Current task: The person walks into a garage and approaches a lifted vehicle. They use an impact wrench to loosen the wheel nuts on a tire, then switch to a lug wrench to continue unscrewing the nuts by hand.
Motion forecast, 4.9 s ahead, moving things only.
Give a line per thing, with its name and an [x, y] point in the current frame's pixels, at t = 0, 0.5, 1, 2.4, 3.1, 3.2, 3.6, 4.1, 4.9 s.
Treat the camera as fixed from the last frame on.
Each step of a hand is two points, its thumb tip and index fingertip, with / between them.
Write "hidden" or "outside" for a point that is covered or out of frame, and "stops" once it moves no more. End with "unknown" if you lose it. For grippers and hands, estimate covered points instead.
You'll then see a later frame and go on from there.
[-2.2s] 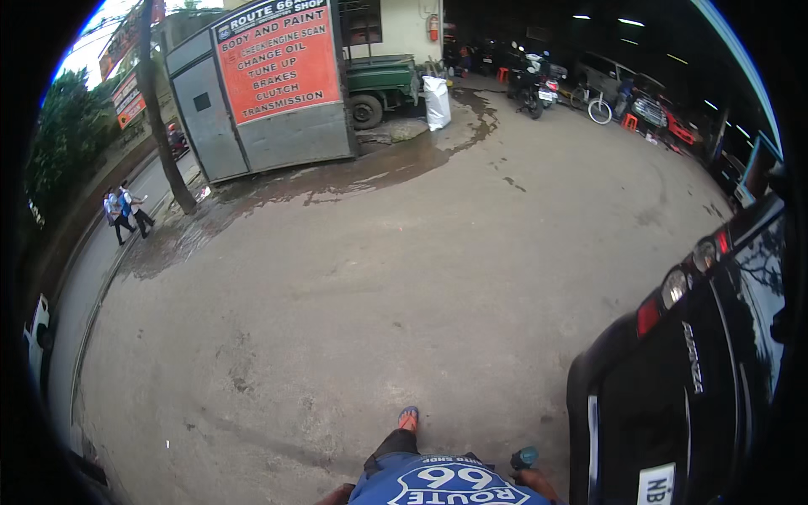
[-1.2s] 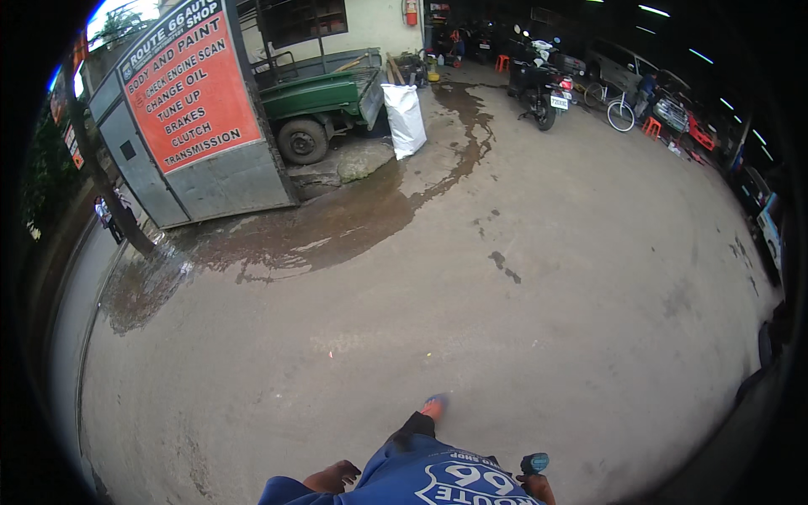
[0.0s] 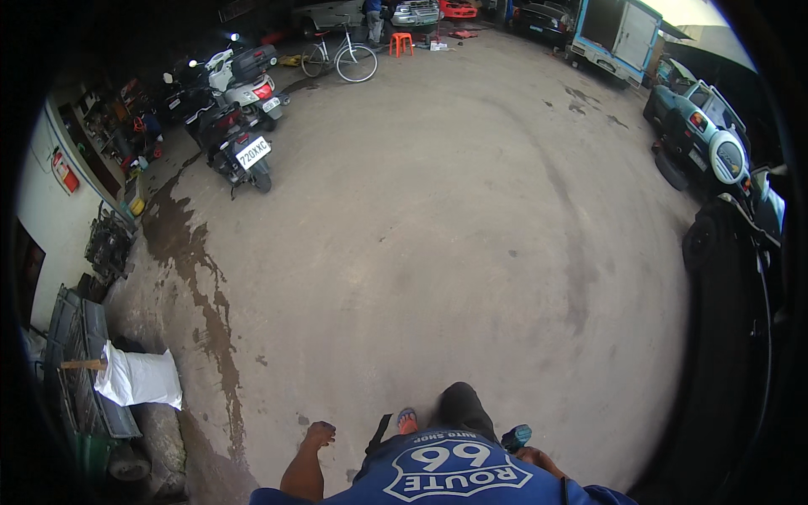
teal cordless impact wrench: [516, 438] [511, 292] [490, 172] [504, 73] [514, 54] [515, 52] [518, 45] [520, 40] [523, 35]
left hand: [333, 431]/[335, 432] [356, 290]/[359, 295] [379, 156]/[379, 159] [448, 59]/[448, 61] [465, 36]/[464, 38] [467, 36]/[466, 37] [475, 45]/[475, 46] [485, 27]/[485, 28] [499, 27]/[499, 28]
right hand: [506, 463]/[509, 462] [502, 305]/[507, 311] [484, 176]/[491, 179] [500, 73]/[503, 74] [502, 54]/[504, 56] [504, 52]/[506, 53] [514, 44]/[516, 45] [510, 39]/[511, 41] [520, 34]/[521, 35]

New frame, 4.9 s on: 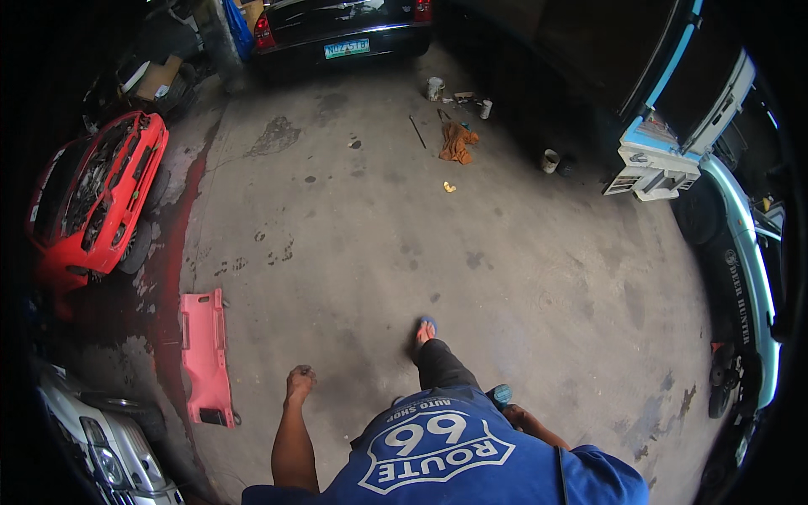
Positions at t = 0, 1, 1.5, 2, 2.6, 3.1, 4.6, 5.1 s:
teal cordless impact wrench: [500, 396] [423, 161] [435, 96] [446, 61] [496, 54] [496, 80] [489, 69] [490, 74]
steel impact socket: hidden hidden hidden hidden [457, 56] hidden [500, 65] [499, 70]
left hand: [311, 375]/[312, 373] [315, 106]/[315, 108] [344, 92]/[342, 97] [397, 51]/[396, 53] [457, 57]/[457, 59] [463, 104]/[465, 107] [502, 63]/[500, 68] [502, 67]/[500, 72]
right hand: [489, 414]/[496, 418] [409, 163]/[412, 172] [426, 93]/[430, 100] [442, 59]/[444, 64] [493, 51]/[498, 53] [495, 76]/[497, 80] [486, 67]/[491, 67] [487, 71]/[493, 74]

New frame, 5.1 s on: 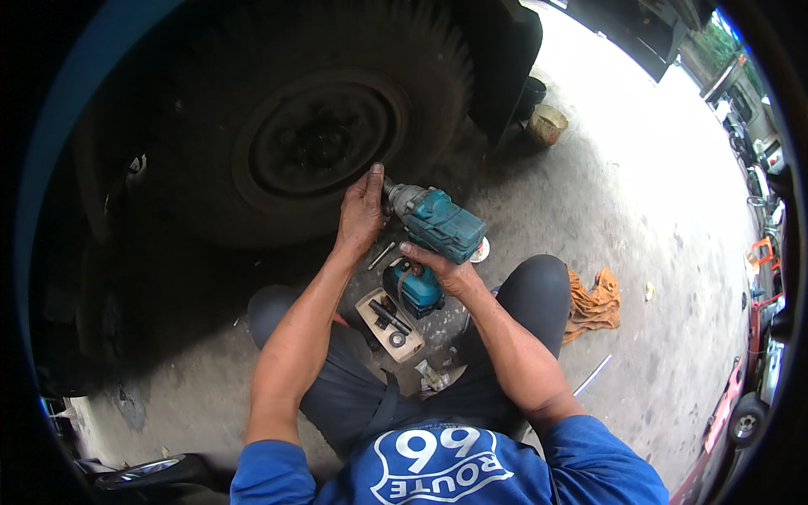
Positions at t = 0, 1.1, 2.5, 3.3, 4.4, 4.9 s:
teal cordless impact wrench: [436, 234] [378, 212] [356, 214] stops
steel impact socket: [385, 187] [354, 164] stops
left hand: [380, 165]/[392, 187] [319, 239]/[347, 234] [290, 220]/[316, 220] [285, 217]/[313, 218] [280, 216]/[305, 216] [282, 209]/[305, 218]
right hand: [403, 248]/[408, 224] [351, 211]/[354, 213] [331, 222]/[327, 210] [329, 208]/[329, 209] [327, 220]/[325, 210] [328, 215]/[327, 211]

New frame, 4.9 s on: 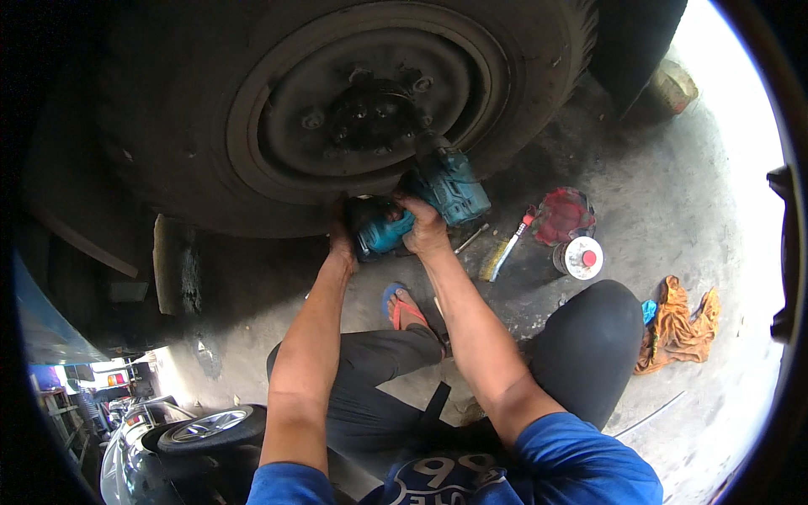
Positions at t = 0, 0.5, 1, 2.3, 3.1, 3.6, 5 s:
left hand: [338, 194]/[371, 199] [335, 184]/[365, 196] [329, 190]/[358, 195] [326, 180]/[351, 187] [326, 182]/[346, 191] [330, 184]/[355, 195] [330, 179]/[351, 189]
right hand: [393, 206]/[392, 201] [384, 200]/[386, 198] [384, 207]/[384, 192] [389, 185]/[392, 181] [395, 187]/[389, 191] stops

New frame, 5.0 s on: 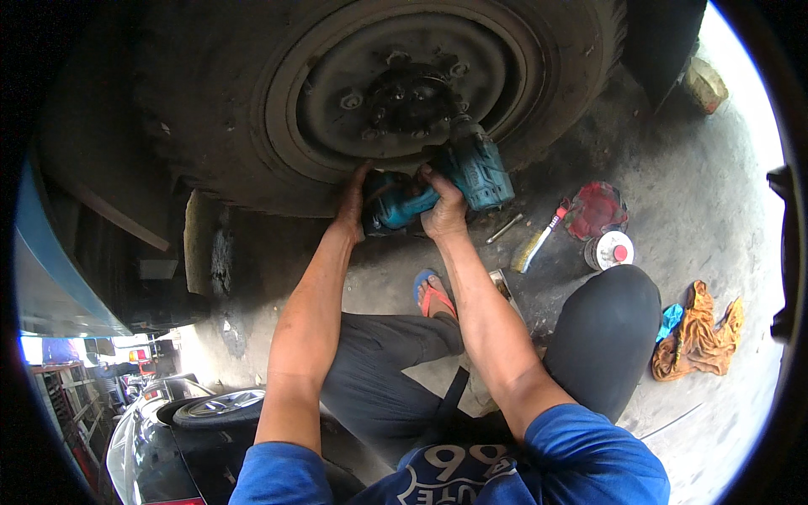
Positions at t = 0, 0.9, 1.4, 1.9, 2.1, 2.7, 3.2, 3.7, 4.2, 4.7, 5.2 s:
teal cordless impact wrench: [460, 178] [439, 184] [432, 181] [431, 183] [427, 184] [436, 181] [468, 207] [574, 283] [602, 386] [681, 303] [697, 274]
steel impact socket: [460, 110] [425, 126] [421, 120] [421, 121] [418, 119] [421, 114] [437, 106] [496, 51] [547, 256] hidden hidden
left hand: [366, 161]/[387, 172] [389, 169]/[383, 166] [360, 173]/[389, 180] [347, 171]/[371, 176] [350, 170]/[370, 178] [346, 171]/[372, 173] [337, 196]/[365, 192] [375, 198]/[423, 174] [504, 202]/[531, 218] [491, 268]/[545, 210] [544, 337]/[554, 231]
right hand: [427, 173]/[425, 169] [397, 194]/[400, 180] [392, 190]/[393, 183] [384, 197]/[376, 187] [385, 195]/[377, 183] [389, 189]/[382, 183] [416, 214]/[411, 214] [442, 320]/[459, 266] [509, 382]/[531, 328] [700, 312]/[681, 253] [730, 263]/[718, 214]

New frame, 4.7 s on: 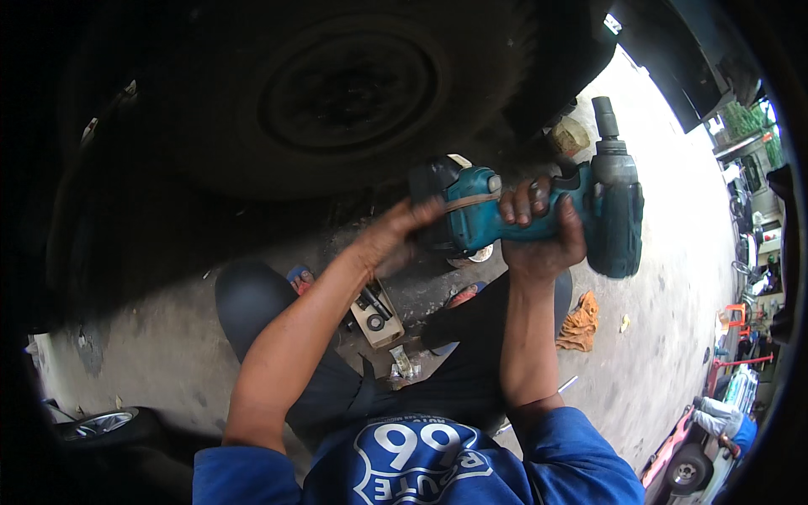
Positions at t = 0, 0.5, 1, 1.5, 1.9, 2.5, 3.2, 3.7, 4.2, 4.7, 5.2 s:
teal cordless impact wrench: [555, 212] [560, 205] [552, 212] [556, 220] [542, 234] [533, 231] [517, 253] [520, 213] [524, 212] [521, 204] [527, 204]
steel impact socket: [605, 117] [605, 124] [564, 104] [566, 109] [504, 129] [497, 127] [469, 170] [489, 103] [518, 91] [532, 109] [547, 118]
left hand: [437, 198]/[451, 185] [470, 249]/[456, 200] [410, 171]/[439, 189] [413, 187]/[439, 183] [417, 207]/[438, 197] [412, 204]/[431, 196] [403, 194]/[429, 191] [393, 169]/[422, 179] [377, 173]/[427, 181] [387, 183]/[434, 195] [436, 224]/[417, 191]
right hand: [569, 205]/[552, 182] [580, 195]/[570, 174] [546, 200]/[530, 166] [536, 231]/[521, 185] [492, 268]/[486, 205] [486, 262]/[480, 212] [445, 274]/[465, 242] [487, 217]/[473, 192] [518, 199]/[490, 166] [528, 179]/[512, 170] [543, 177]/[529, 173]

